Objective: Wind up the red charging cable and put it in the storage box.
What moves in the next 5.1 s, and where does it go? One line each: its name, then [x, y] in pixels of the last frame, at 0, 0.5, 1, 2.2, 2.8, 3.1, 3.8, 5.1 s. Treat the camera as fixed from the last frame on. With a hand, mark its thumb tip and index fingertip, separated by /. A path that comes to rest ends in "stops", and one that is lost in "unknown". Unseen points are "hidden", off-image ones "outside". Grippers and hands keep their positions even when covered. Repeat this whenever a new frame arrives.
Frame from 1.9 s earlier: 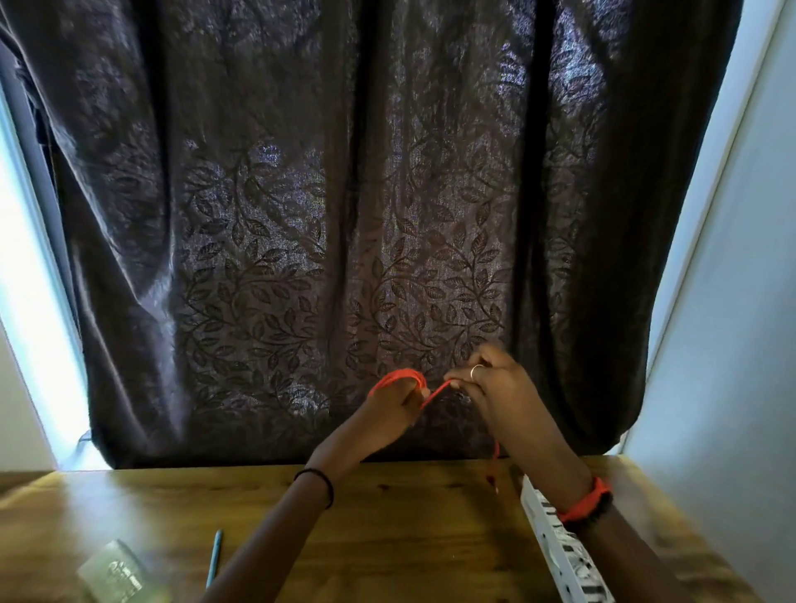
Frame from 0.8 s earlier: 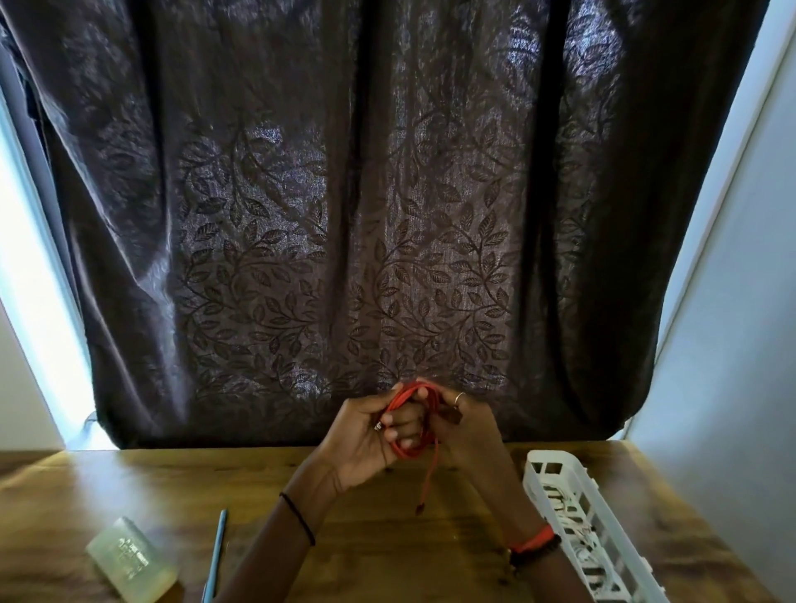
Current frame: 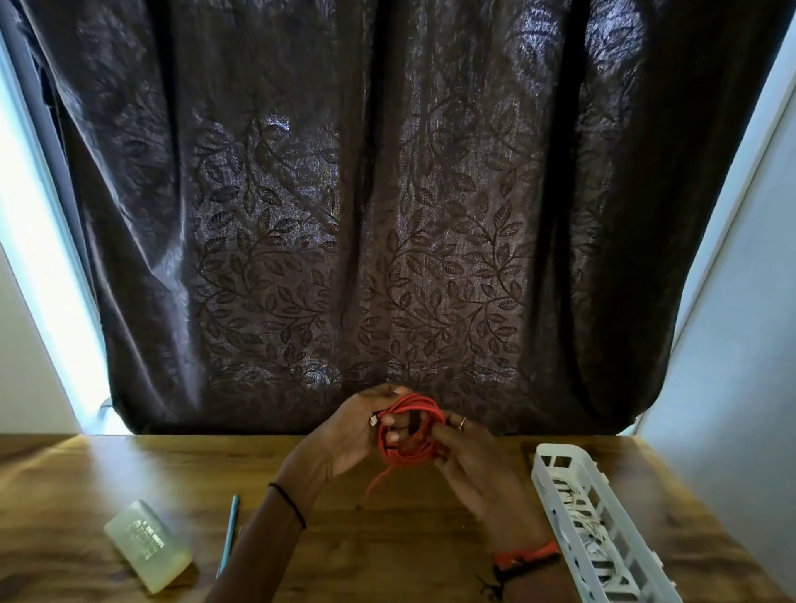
red charging cable: [410, 429] [432, 427] [430, 430] [421, 419] [429, 419] [433, 422] [444, 416] [438, 407]
left hand: [408, 391]/[425, 399] [416, 384]/[447, 388] [403, 395]/[433, 394] [402, 386]/[424, 378] [421, 393]/[440, 379] [427, 406]/[438, 381] [417, 406]/[432, 397] [417, 395]/[422, 395]
right hand: [422, 432]/[416, 421] [423, 423]/[445, 375] [461, 404]/[454, 395] [452, 410]/[451, 415] [448, 421]/[441, 423] [450, 419]/[441, 416] [456, 409]/[443, 404] [458, 404]/[449, 393]

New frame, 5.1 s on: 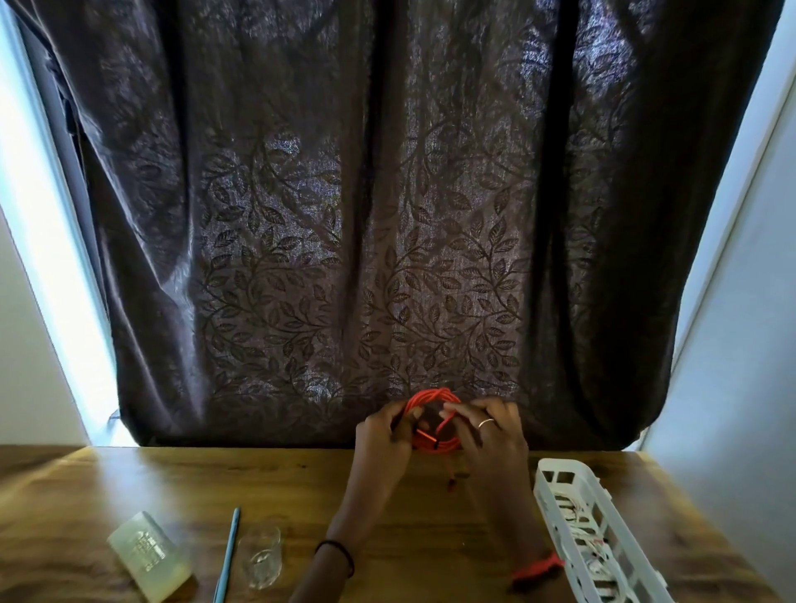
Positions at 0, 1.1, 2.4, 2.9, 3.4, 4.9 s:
red charging cable: [434, 420] [393, 414] [413, 453] [396, 452] [399, 458] [403, 461]
left hand: [414, 408]/[419, 408] [373, 412]/[383, 416] [399, 458]/[414, 459] [384, 456]/[396, 453] [379, 459]/[381, 453] [399, 442]/[402, 427]
right hand: [453, 417]/[445, 406] [456, 425]/[452, 428] [435, 435]/[432, 448] unknown

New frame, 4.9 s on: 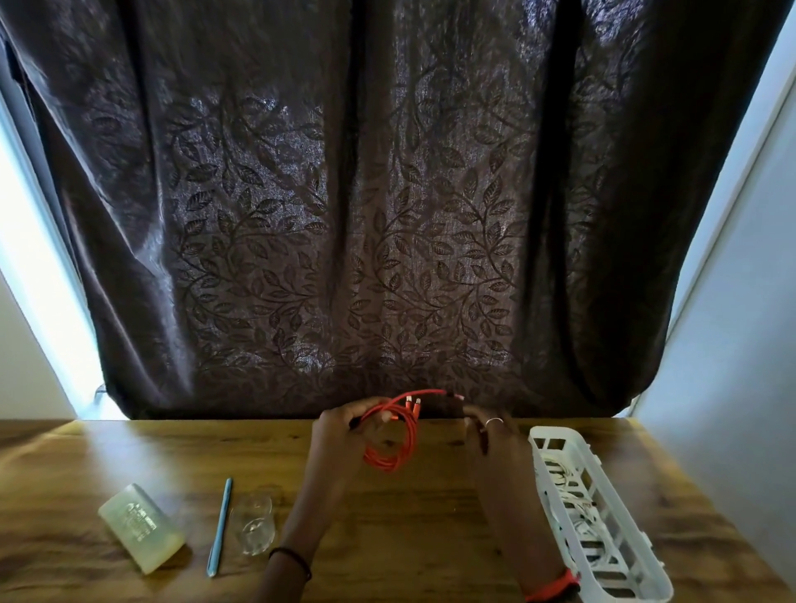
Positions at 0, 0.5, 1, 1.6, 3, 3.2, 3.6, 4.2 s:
red charging cable: [393, 433] [409, 446] [403, 430] [411, 428] [404, 447] [409, 459] [420, 464] [425, 458]
left hand: [389, 415]/[391, 399] [408, 425]/[412, 406] [400, 415]/[400, 397] [397, 423]/[400, 404] [386, 434]/[398, 421] [393, 430]/[408, 434] [410, 435]/[424, 439] [416, 430]/[431, 426]
right hand: [463, 414]/[458, 392] [445, 419]/[447, 427] [418, 429]/[413, 436] [399, 440]/[407, 421] [429, 427]/[438, 425] [428, 433]/[435, 431] [421, 428]/[424, 418] [433, 416]/[434, 423]

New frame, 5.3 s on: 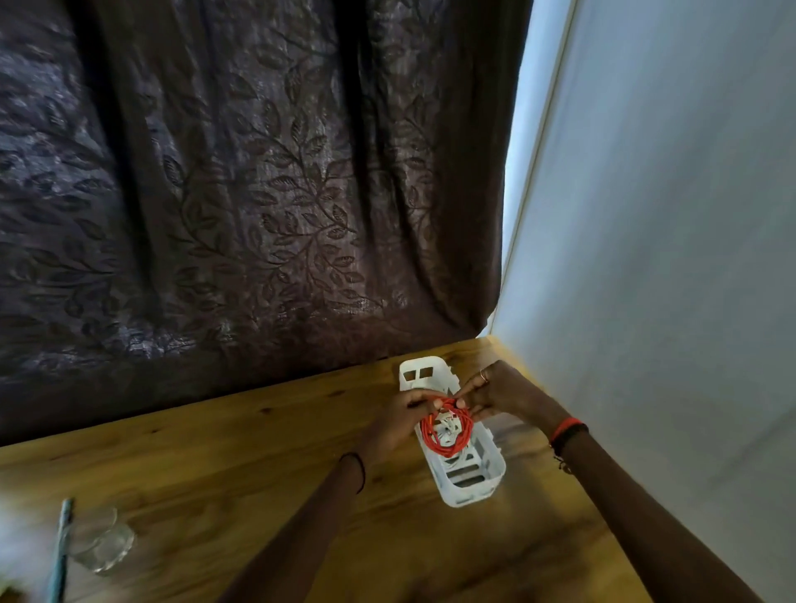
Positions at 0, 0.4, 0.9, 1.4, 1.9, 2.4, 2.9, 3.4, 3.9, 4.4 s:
red charging cable: [446, 428] [458, 447] [461, 462] [458, 469] [533, 393] stops
white plastic storage basket: [450, 433] [450, 433] [450, 433] [450, 433] [458, 426] [456, 428] [485, 396] [511, 378] [514, 362] [518, 361]
left hand: [440, 403]/[444, 399] [447, 425]/[441, 416] [438, 425]/[445, 417] [435, 421]/[440, 411] [422, 410]/[421, 402] [433, 414]/[439, 424] [463, 384]/[472, 384] [495, 377]/[495, 372] [503, 371]/[490, 365] [505, 367]/[498, 361]
right hand: [463, 401]/[459, 400] [472, 418]/[462, 414] [471, 427]/[468, 418] [470, 440]/[464, 425] [478, 397]/[473, 403] [475, 423]/[467, 414] [505, 392]/[499, 381] [531, 371]/[526, 364] [527, 371]/[521, 356] [540, 370]/[527, 360]

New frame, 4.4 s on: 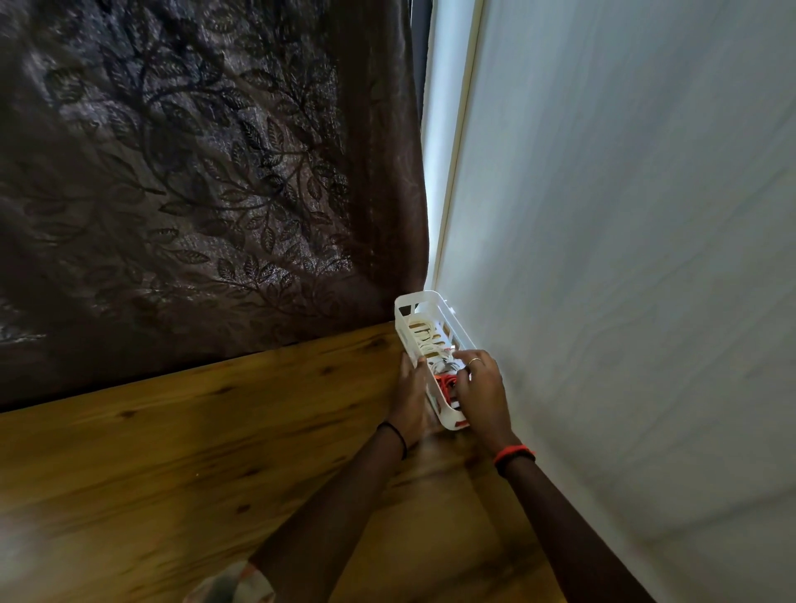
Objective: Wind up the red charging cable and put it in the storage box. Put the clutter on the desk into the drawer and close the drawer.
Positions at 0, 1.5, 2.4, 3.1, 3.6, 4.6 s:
left hand: [427, 360]/[424, 350] outside outside outside outside outside
right hand: [466, 367]/[453, 354] outside outside outside outside outside

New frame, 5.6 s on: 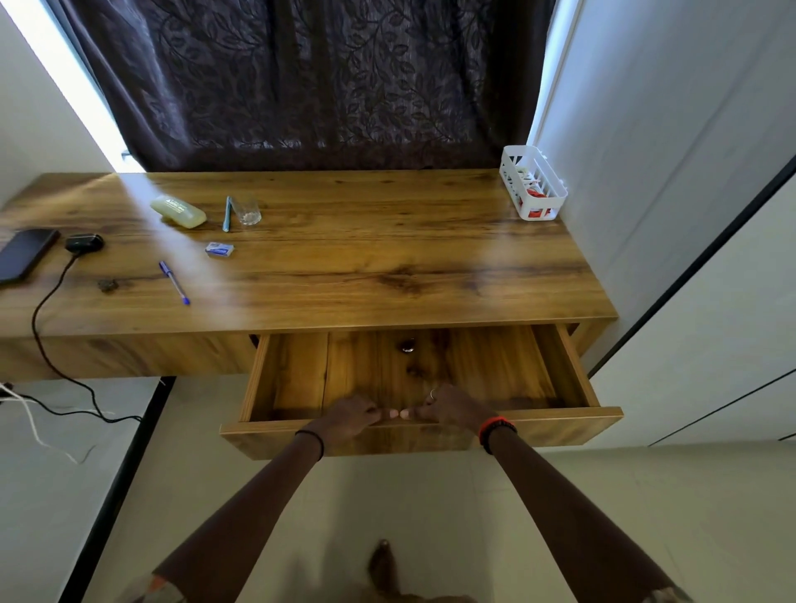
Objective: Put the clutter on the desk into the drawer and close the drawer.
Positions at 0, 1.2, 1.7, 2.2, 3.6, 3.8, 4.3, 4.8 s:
wooden desk drawer: [420, 392] hidden [434, 418] [417, 415] stops
clear ballpoint pen with blue cap: [174, 282] [174, 282] [174, 282] [174, 282] [176, 282] [177, 283] [214, 290] [318, 376]
blue and white eraser: [219, 249] [219, 249] [219, 249] [219, 249] [212, 247] [215, 252] [259, 278] [341, 355]

